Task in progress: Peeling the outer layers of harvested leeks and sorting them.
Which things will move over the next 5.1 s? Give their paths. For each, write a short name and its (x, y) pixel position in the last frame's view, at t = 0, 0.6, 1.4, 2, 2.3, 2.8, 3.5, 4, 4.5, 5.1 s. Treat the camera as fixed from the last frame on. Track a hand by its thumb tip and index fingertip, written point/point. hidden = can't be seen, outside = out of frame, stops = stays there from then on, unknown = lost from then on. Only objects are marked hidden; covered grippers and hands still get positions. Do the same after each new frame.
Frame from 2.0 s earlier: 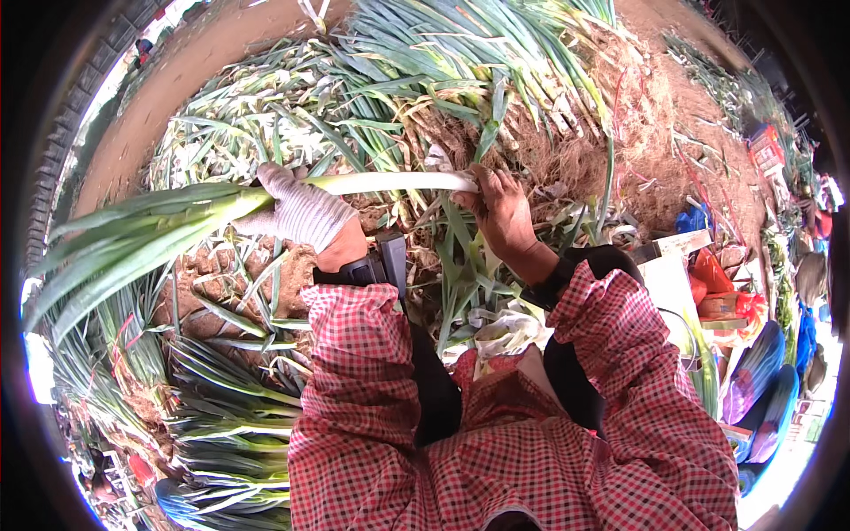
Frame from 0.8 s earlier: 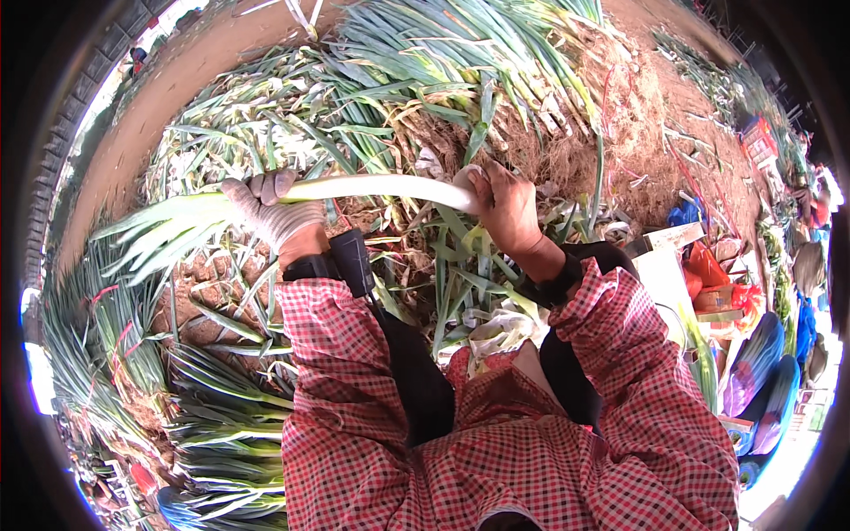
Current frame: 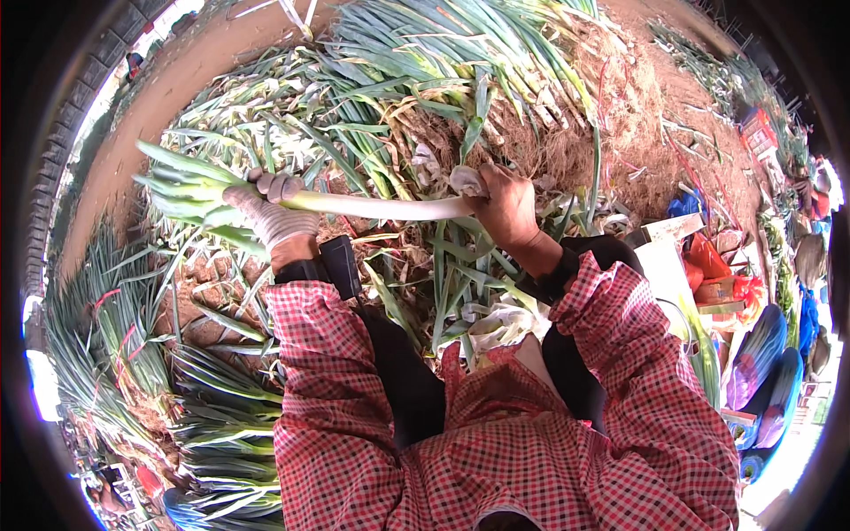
long leek with curved white stalk: (303, 200) (255, 222) (426, 122) hidden (808, 330) (710, 332) (681, 330) (682, 326) (680, 331) (680, 341)
left hand: (216, 185)/(251, 181) (194, 222)/(224, 213) (317, 158)/(333, 139) (400, 160)/(413, 159) (444, 164)/(448, 164) (671, 324)/(699, 303) (635, 248)/(634, 251) (647, 242)/(643, 236) (652, 237)/(645, 242) (644, 237)/(636, 240)
right hand: (468, 194)/(476, 182) (499, 277)/(500, 266) (604, 89)/(525, 49) unknown

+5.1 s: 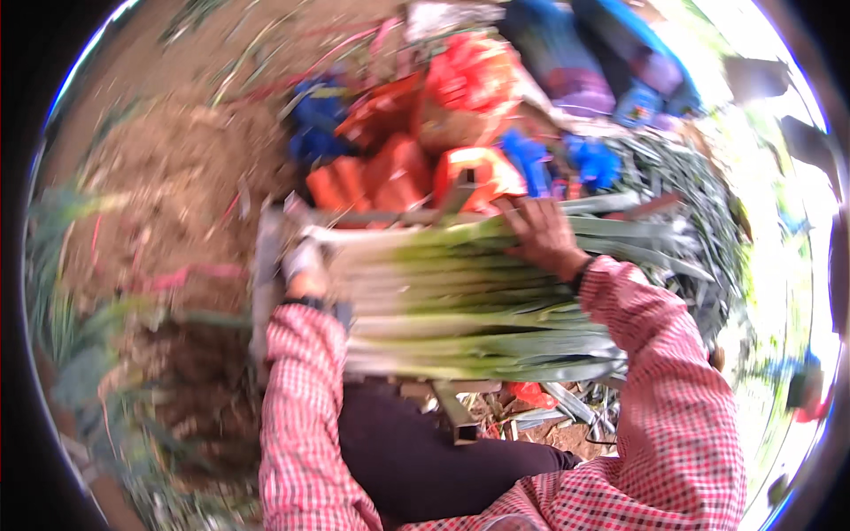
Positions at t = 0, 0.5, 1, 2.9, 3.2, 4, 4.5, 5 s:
long leek with curved white stalk: (471, 235) (482, 234) (489, 231) (465, 226) (479, 232) (479, 232) hidden hidden
left hand: (312, 231)/(316, 237) (305, 230)/(307, 235) (315, 227)/(323, 238) (311, 213)/(321, 232) (312, 217)/(320, 237) (303, 282)/(312, 274) outside outside
right hand: (507, 252)/(497, 204) (584, 255)/(577, 193) (585, 246)/(601, 210) (518, 239)/(527, 202) (512, 254)/(522, 208) (381, 235)/(365, 239) outside (204, 241)/(204, 227)

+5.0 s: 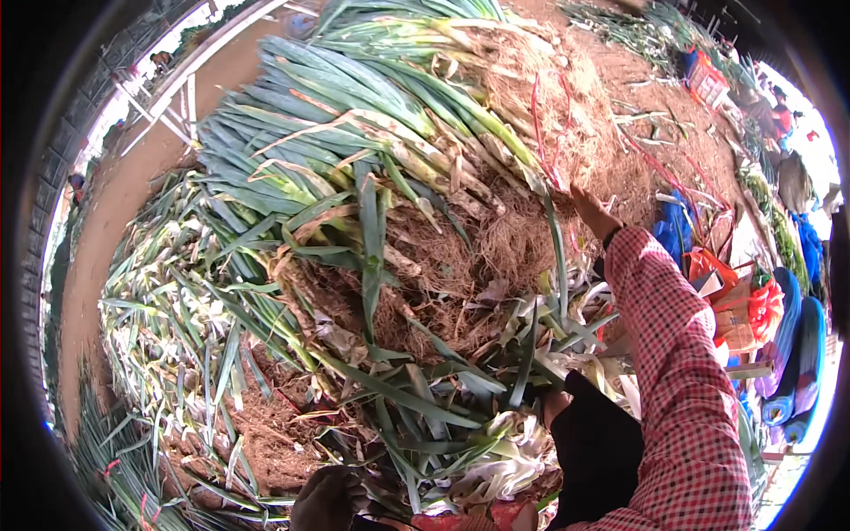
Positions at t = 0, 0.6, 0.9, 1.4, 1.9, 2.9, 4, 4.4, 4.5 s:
long leek with blue-green leaves: (498, 130) (498, 130) (498, 130) (498, 130) (449, 151) outside (281, 422) (279, 417) (330, 451)
left hand: (342, 481)/(359, 476) (345, 480)/(361, 471) (345, 489)/(361, 481) (389, 524)/(404, 512) (410, 503)/(422, 492) (223, 427)/(257, 390) (178, 395)/(201, 376) (185, 374)/(209, 356) (226, 396)/(247, 373)
right hand: (553, 201)/(553, 192) (543, 175)/(518, 159) (496, 189)/(500, 190) (510, 313)/(499, 304) (480, 194)/(479, 199) outside unknown

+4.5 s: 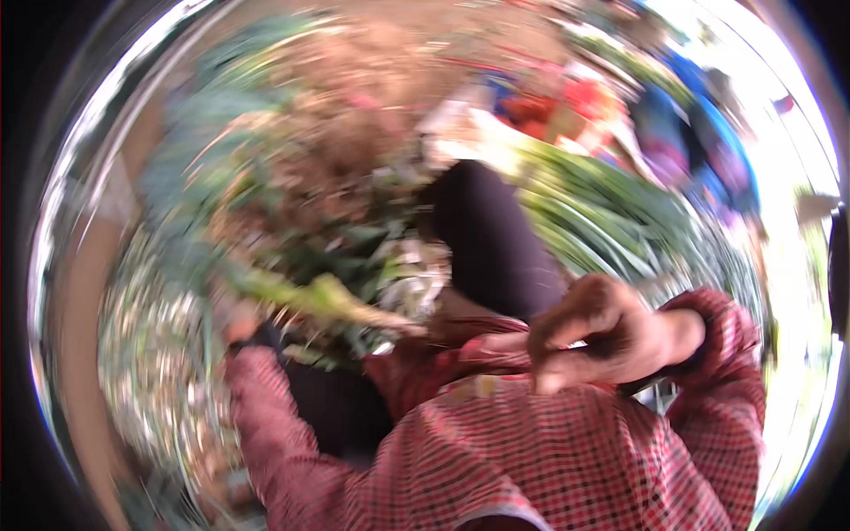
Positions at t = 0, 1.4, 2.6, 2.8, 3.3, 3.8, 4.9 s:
long leek with blue-green leaves: (276, 289) (202, 318) (211, 329) (207, 333) (204, 344) (200, 359) (186, 373)
yellow-green outer leek leaves: hidden hidden hidden (311, 293) (276, 342) (288, 354) (368, 298)
left hand: (204, 274)/(216, 260) (203, 295)/(196, 293) (196, 313)/(196, 308) (184, 321)/(190, 304) (158, 353)/(164, 331) (167, 346)/(185, 330) (158, 400)/(168, 389)
right hand: (537, 360)/(529, 356) (259, 314)/(251, 309) (255, 311)/(259, 306) (259, 296)/(276, 299) (264, 301)/(244, 263) (289, 349)/(298, 334) (387, 302)/(359, 276)

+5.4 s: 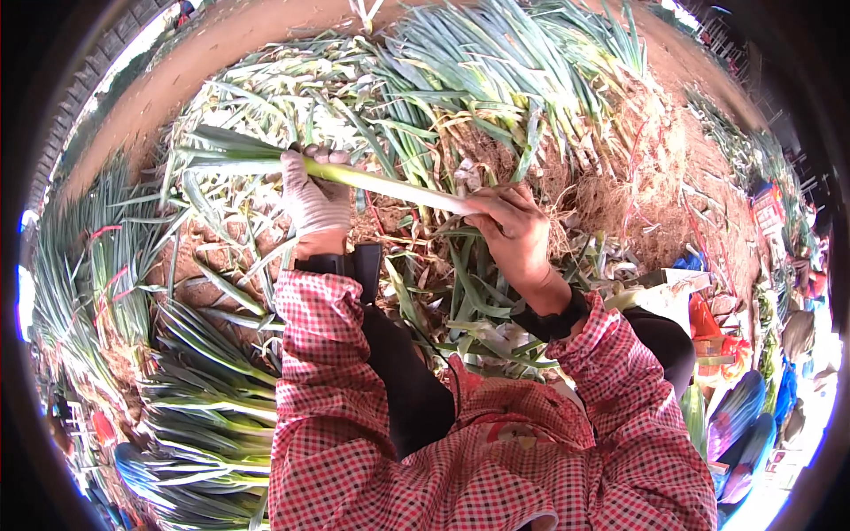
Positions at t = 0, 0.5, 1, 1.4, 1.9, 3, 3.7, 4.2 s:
long leek with blue-green leaves: (339, 174) (318, 196) (328, 190) (323, 200) (334, 198) (345, 196) (327, 202) (351, 199)
thin white strip of leek skin: hidden hidden hidden hidden (482, 272) (480, 230) (474, 238) (506, 206)
left hand: (283, 152)/(302, 151) (233, 176)/(249, 167) (219, 186)/(257, 153) (212, 186)/(252, 160) (230, 166)/(271, 147) (269, 153)/(298, 152) (220, 174)/(255, 159) (271, 148)/(304, 159)
right hand: (470, 217)/(469, 204) (565, 219)/(567, 218) (478, 245)/(483, 219) (477, 257)/(475, 243) (474, 278)/(474, 265) (484, 247)/(492, 251) (484, 255)/(476, 276) (493, 254)/(496, 250)

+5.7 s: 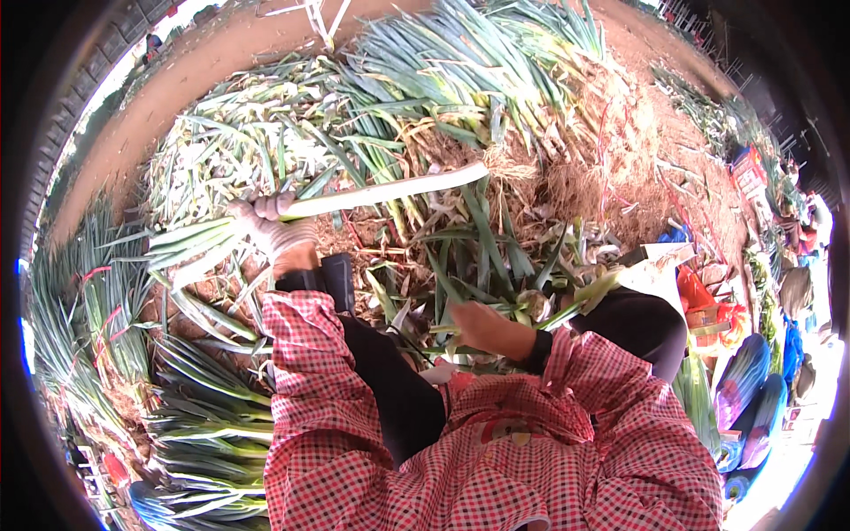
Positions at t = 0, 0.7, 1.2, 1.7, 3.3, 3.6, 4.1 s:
long leek with blue-green leaves: (305, 208) (325, 207) (446, 168) hidden (690, 336) stops
left hand: (224, 205)/(246, 217) (276, 202)/(294, 203) (372, 167)/(384, 162) (397, 171)/(392, 171) (618, 270)/(617, 275) (630, 274)/(630, 280) (622, 139)/(631, 142)
right hand: (443, 341)/(440, 307) (499, 223)/(497, 206) (551, 143)/(507, 131) unknown

